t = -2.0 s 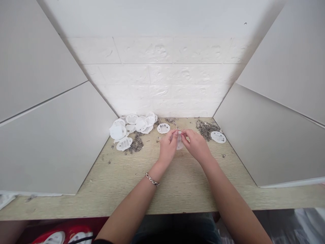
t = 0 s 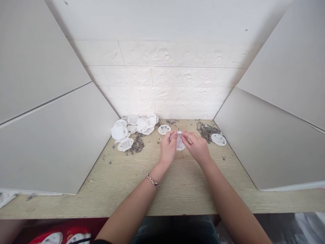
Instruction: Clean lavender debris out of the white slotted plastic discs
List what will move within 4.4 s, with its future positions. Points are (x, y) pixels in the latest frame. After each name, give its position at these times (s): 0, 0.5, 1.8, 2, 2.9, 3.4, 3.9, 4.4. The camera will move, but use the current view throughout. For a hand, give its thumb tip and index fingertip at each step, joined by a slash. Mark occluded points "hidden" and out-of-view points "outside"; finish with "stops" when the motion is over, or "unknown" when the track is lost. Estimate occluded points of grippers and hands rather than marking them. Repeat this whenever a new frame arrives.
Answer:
left hand: (176, 132)/(178, 133) (175, 132)/(178, 132) (177, 133)/(176, 132) (177, 132)/(177, 132) (176, 135)/(176, 135) (177, 136)/(178, 133) (180, 142)/(179, 130) (179, 142)/(178, 130)

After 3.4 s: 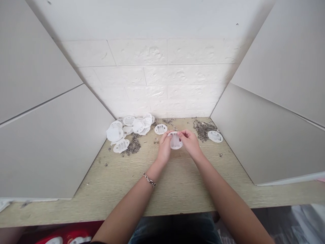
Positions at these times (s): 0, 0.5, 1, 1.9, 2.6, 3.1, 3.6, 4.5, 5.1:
white slotted plastic disc: (175, 140) (176, 141) (176, 141) (175, 143) (173, 143) (157, 133) (162, 135) (174, 145) (174, 145)
thin wooden stick: hidden hidden hidden hidden hidden (171, 144) (188, 125) (181, 133) (179, 135)
left hand: (172, 136)/(174, 132) (176, 142)/(174, 129) (175, 141)/(174, 129) (170, 130)/(178, 130) (172, 134)/(173, 127) (149, 124)/(155, 120) (154, 128)/(162, 126) (171, 137)/(175, 134) (171, 137)/(175, 136)
right hand: (177, 132)/(177, 136) (176, 137)/(173, 135) (177, 137)/(174, 136) (176, 138)/(174, 139) (174, 138)/(169, 137) (176, 140)/(172, 137) (186, 127)/(185, 129) (181, 134)/(179, 134) (178, 135)/(177, 136)

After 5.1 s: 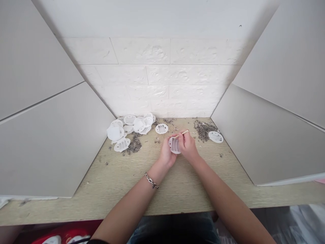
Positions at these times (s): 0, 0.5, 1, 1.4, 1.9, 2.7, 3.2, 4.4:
thin wooden stick: (181, 134) (178, 135) (182, 136) (181, 136) (179, 136) (179, 137) (177, 141) (188, 132)
left hand: (172, 137)/(176, 136) (171, 138)/(174, 138) (170, 136)/(174, 137) (170, 137)/(174, 137) (170, 138)/(173, 138) (171, 137)/(173, 137) (166, 135)/(170, 133) (180, 134)/(182, 136)
right hand: (179, 135)/(178, 136) (177, 137)/(176, 137) (181, 136)/(179, 136) (180, 136)/(179, 137) (178, 136)/(177, 137) (176, 138)/(175, 139) (172, 142)/(173, 144) (179, 133)/(178, 135)

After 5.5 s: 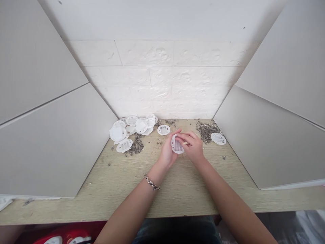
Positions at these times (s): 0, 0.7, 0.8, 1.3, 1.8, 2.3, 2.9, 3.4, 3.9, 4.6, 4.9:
white slotted plastic disc: (177, 144) (178, 148) (179, 149) (179, 150) (178, 149) (176, 146) stops
thin wooden stick: (185, 143) (190, 135) (189, 137) (188, 139) (187, 137) (185, 138) (185, 143) (184, 144) (181, 147) (185, 142) (183, 143)
left hand: (172, 133)/(180, 130) (180, 138)/(184, 137) (181, 139)/(184, 141) (181, 140)/(185, 137) unknown
right hand: (178, 138)/(175, 136) (177, 140)/(176, 134) (178, 143)/(177, 138) (178, 144)/(179, 144) (177, 141)/(176, 142) (177, 139)/(174, 139) (178, 140)/(174, 138) (178, 140)/(173, 138) (180, 142)/(176, 143) stops

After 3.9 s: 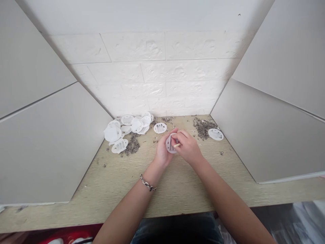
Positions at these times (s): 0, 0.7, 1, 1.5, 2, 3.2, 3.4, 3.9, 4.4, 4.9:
thin wooden stick: (177, 145) (181, 140) (179, 141) (180, 137) (177, 141) (180, 140) (180, 140) (179, 140) (178, 141) (177, 142)
right hand: (175, 140)/(171, 141) (174, 138)/(171, 137) (173, 139)/(171, 139) (173, 138)/(172, 134) (172, 138)/(170, 138) (173, 137)/(172, 137) (173, 138)/(172, 137) (173, 138)/(171, 138) (174, 139)/(171, 138) (174, 139)/(171, 141)

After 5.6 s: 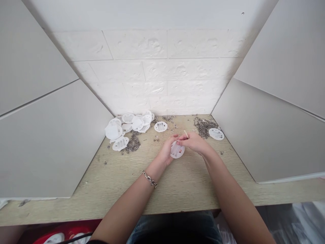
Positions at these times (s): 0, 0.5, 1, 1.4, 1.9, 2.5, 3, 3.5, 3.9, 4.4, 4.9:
white slotted plastic disc: (177, 149) (173, 144) (172, 146) (172, 144) (173, 145) (173, 146) (173, 146) (173, 145) (174, 146) (176, 149) (176, 143)
thin wooden stick: (186, 134) (179, 140) (175, 143) (185, 134) (181, 136) (178, 141) (179, 138) (181, 135) (179, 138) (185, 135) (189, 132)
left hand: (178, 139)/(178, 135) (170, 134)/(174, 136) (166, 134)/(172, 135) (163, 129)/(173, 132) (165, 132)/(176, 135) (166, 132)/(176, 137) (163, 131)/(172, 137) (162, 130)/(172, 134) (162, 130)/(174, 135) (165, 128)/(176, 136) (177, 134)/(179, 136)
right hand: (178, 144)/(177, 145) (173, 139)/(170, 140) (173, 143)/(169, 146) (173, 134)/(170, 138) (172, 139)/(171, 138) (174, 140)/(170, 141) (173, 140)/(178, 145) (173, 139)/(172, 140) (174, 139)/(173, 140) (173, 143)/(173, 141) (176, 136)/(182, 138)

